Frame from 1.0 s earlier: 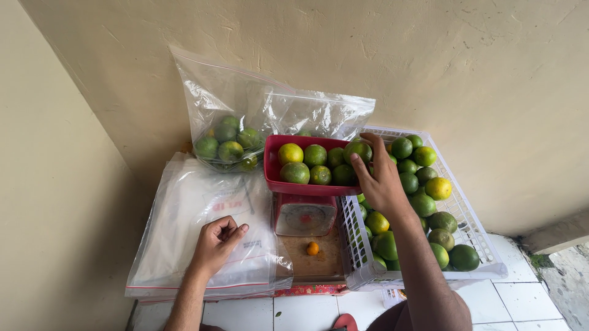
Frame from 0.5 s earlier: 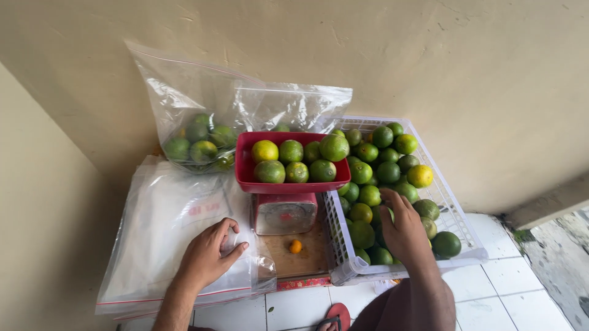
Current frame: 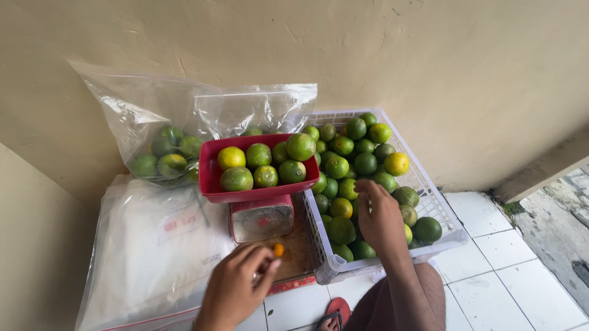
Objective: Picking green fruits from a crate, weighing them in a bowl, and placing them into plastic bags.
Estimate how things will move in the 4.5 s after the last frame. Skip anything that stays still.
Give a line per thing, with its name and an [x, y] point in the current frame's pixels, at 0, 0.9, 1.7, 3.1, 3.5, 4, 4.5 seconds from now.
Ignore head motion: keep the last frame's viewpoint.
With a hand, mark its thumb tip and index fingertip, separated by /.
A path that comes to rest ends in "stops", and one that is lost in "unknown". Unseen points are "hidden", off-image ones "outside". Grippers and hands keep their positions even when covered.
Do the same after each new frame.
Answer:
dark green citrus fruit: [365, 164] [365, 164] [365, 164] [365, 164] [365, 164] [376, 161] [401, 154]
left hand: [276, 263]/[273, 264] [328, 218]/[332, 218] [332, 224]/[336, 220] [375, 162]/[369, 153] [375, 163]/[372, 155] [383, 169]/[378, 154] [407, 165]/[405, 144]
right hand: [364, 194]/[354, 185] [422, 195]/[412, 186] [433, 195]/[425, 190] [445, 202]/[445, 198] [443, 201]/[443, 197] [443, 201]/[441, 196] [439, 201]/[440, 193]

